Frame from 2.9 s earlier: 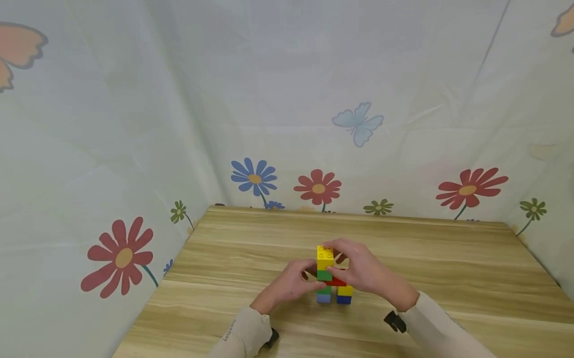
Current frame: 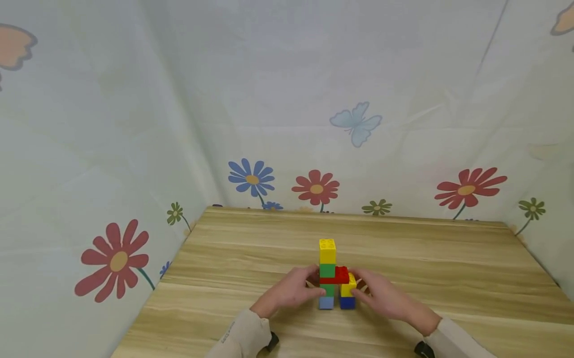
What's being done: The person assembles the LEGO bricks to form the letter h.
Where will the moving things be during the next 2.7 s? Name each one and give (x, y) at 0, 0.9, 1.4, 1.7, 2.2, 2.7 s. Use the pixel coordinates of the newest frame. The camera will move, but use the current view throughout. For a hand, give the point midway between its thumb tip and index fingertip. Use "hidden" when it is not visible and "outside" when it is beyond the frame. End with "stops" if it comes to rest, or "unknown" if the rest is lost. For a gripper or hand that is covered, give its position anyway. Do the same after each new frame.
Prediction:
yellow square LEGO brick: (327, 252) (328, 235) (328, 237) (328, 239) (329, 242) (330, 244)
multicolored LEGO brick assembly: (334, 280) (334, 265) stops

